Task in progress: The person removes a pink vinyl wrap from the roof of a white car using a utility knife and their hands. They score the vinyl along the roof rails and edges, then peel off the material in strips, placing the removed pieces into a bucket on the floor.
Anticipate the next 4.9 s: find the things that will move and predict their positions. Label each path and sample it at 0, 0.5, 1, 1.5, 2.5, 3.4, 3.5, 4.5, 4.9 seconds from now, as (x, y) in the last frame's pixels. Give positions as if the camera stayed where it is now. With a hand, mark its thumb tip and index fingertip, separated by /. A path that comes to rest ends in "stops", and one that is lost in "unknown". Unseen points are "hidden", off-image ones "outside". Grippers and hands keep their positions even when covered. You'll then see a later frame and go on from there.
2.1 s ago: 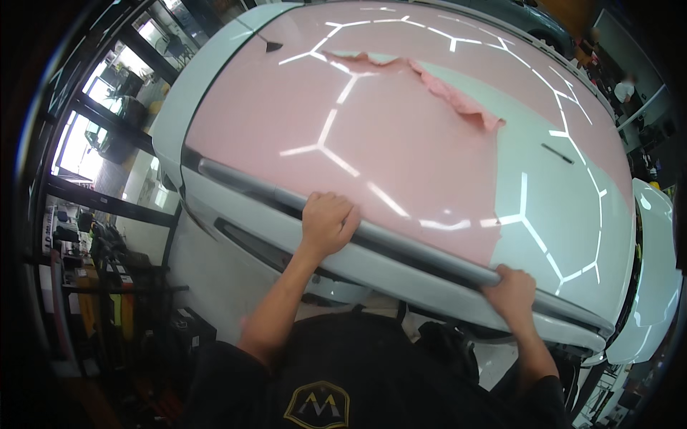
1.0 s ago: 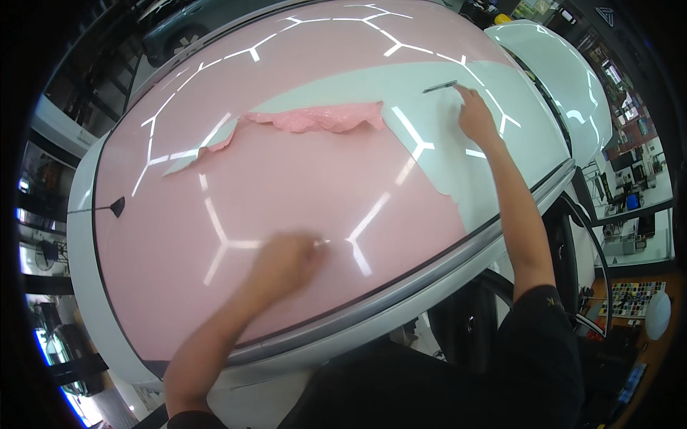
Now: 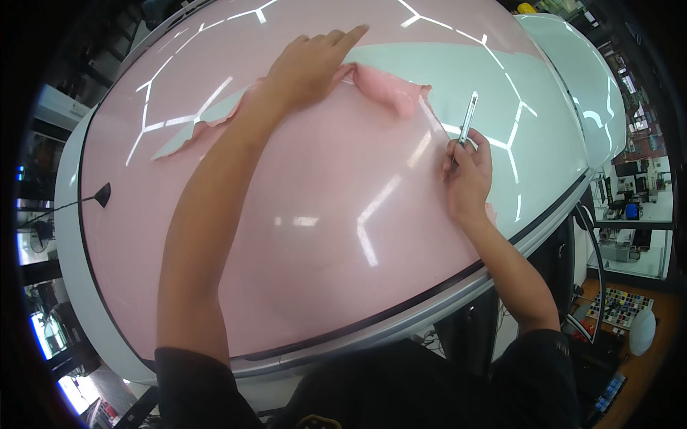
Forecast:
utility knife with blue tip: (468, 119) (462, 120) (453, 117) (429, 115) (386, 102) (455, 236) (460, 246) (473, 272) (479, 272)
pink vinyl wrap strip: (389, 89) (392, 100) (390, 94) (391, 61) (398, 62) (399, 74) (399, 75) hidden hidden
left hand: (347, 71)/(360, 30) (355, 88)/(372, 50) (342, 81)/(367, 41) (378, 48)/(361, 51) (368, 46)/(363, 48) stops
right hand: (458, 145)/(461, 131) (449, 148)/(455, 131) (444, 147)/(450, 129) (434, 147)/(432, 127) (397, 124)/(403, 122) (469, 260)/(477, 254) (472, 266)/(480, 260) (494, 287)/(502, 282) (496, 277)/(504, 275)

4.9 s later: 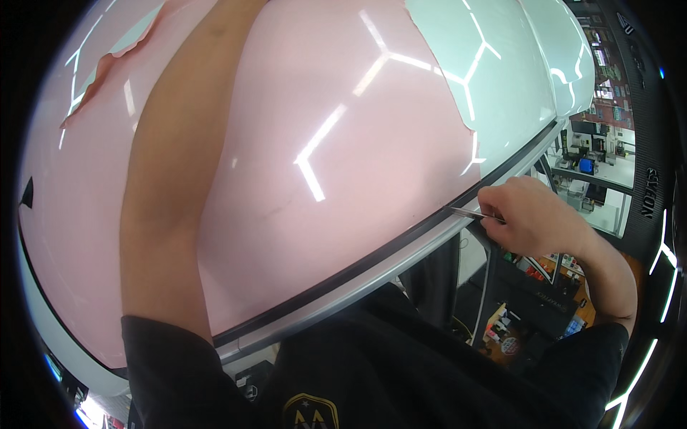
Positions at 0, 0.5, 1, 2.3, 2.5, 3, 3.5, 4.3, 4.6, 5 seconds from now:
utility knife with blue tip: (474, 214) (475, 166) (468, 21) stops
pink vinyl wrap strip: hidden hidden outside outside outside outside outside (425, 64) (433, 92) (439, 121)
right hand: (494, 220)/(502, 218) (500, 170)/(505, 169) (477, 44)/(476, 21) outside outside outside outside (478, 88)/(460, 113) (501, 159)/(469, 174) (507, 231)/(469, 224)

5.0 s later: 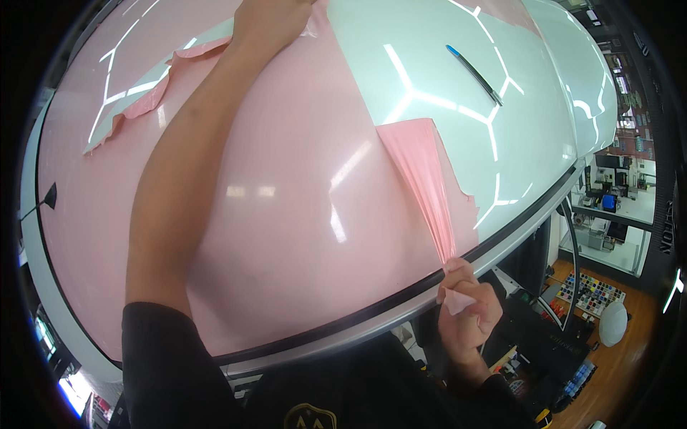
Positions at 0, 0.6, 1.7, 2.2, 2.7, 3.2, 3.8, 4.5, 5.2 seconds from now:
pink vinyl wrap strip: (429, 193) (439, 230) (456, 198) (451, 233) (457, 267) (478, 284) (484, 304) (514, 331) (504, 334)
left hand: outside outside (430, 222)/(442, 192) (444, 253)/(467, 229) (450, 290)/(470, 285) (427, 274)/(463, 200) unknown
right hand: (481, 313)/(450, 298) (487, 359)/(462, 344) (473, 209)/(490, 175) (412, 212)/(414, 179) (432, 260)/(443, 240) (469, 298)/(470, 284) (489, 335)/(484, 321) (497, 336)/(509, 318) (485, 347)/(499, 333)

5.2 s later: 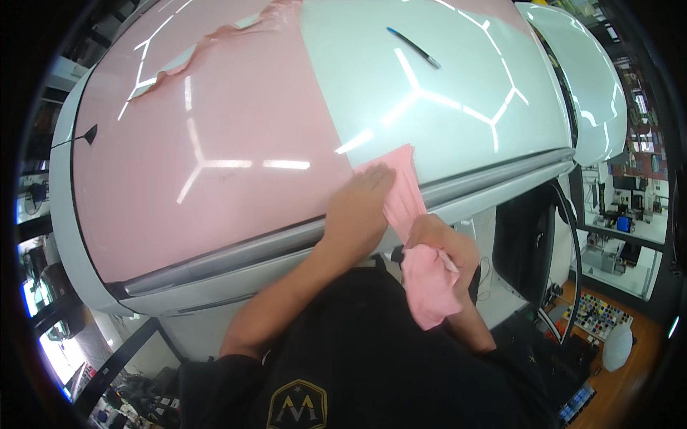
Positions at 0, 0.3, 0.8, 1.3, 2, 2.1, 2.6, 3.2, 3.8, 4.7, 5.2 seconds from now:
pink vinyl wrap strip: (423, 249) (424, 267) (430, 126) (481, 187) (490, 143) (481, 141) (499, 201) (496, 231) (493, 238) (505, 163) (494, 124)
left hand: (376, 198)/(392, 167) (377, 211)/(399, 183) (384, 189)/(385, 189) (389, 209)/(396, 196) (398, 203)/(403, 184) (381, 183)/(387, 163) (367, 192)/(375, 175) (380, 198)/(410, 180) (389, 190)/(408, 178) (405, 192)/(423, 167) (423, 180)/(428, 161)
right hand: (402, 261)/(417, 246) (407, 282)/(421, 265) (395, 197)/(388, 158) (389, 204)/(382, 185) (406, 202)/(399, 181) (411, 198)/(400, 186) (412, 186)/(413, 187) (404, 186)/(409, 180) (416, 178)/(418, 183) (466, 157)/(448, 168) (465, 132)/(449, 138)

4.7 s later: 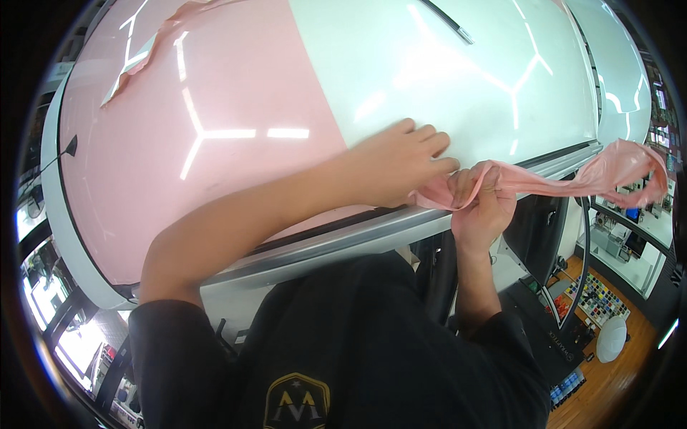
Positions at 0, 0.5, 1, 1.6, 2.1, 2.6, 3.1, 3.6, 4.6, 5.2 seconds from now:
pink vinyl wrap strip: (542, 186) (535, 130) (645, 114) (345, 80) (349, 85) (352, 89) (354, 95) stops
left hand: (420, 193)/(443, 167) (441, 179)/(449, 158) (469, 114)/(457, 90) (347, 34)/(387, 53) (356, 34)/(400, 58) (365, 37)/(406, 59) (371, 39)/(409, 61) stops
right hand: (497, 168)/(474, 178) (499, 133)/(479, 139) unknown

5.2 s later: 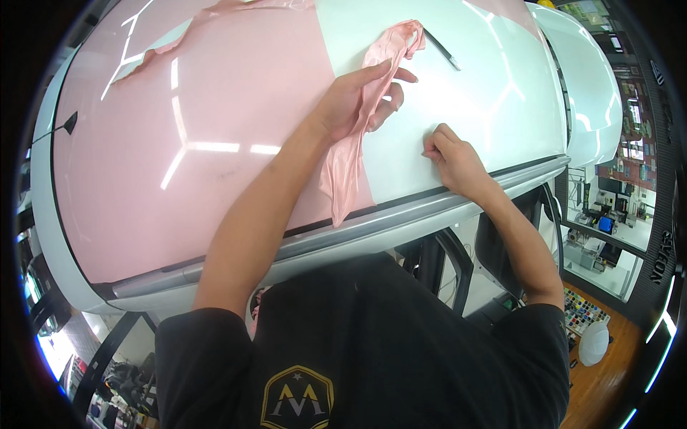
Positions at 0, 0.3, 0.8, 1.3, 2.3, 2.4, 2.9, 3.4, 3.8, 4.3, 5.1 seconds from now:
pink vinyl wrap strip: (365, 107) (367, 109) (370, 111) (371, 112) (370, 112) (371, 112) (373, 114) (386, 109) (372, 98) (331, 49) (298, 74)
left hand: (388, 60)/(412, 82) (388, 59)/(413, 82) (396, 62)/(417, 85) (396, 63)/(419, 86) (397, 63)/(419, 86) (397, 63)/(419, 86) (410, 80)/(419, 87) (422, 96)/(420, 102) (405, 81)/(404, 92) (364, 33)/(365, 55) (274, 28)/(282, 36)
right hand: (432, 153)/(433, 148) (438, 156)/(438, 147) (442, 172)/(440, 165) (434, 165)/(433, 158) (437, 166)/(436, 159) (437, 166)/(435, 159) (440, 150)/(446, 147) (424, 105)/(421, 109) (405, 159)/(407, 165) (388, 245)/(360, 229) (383, 223)/(353, 209)

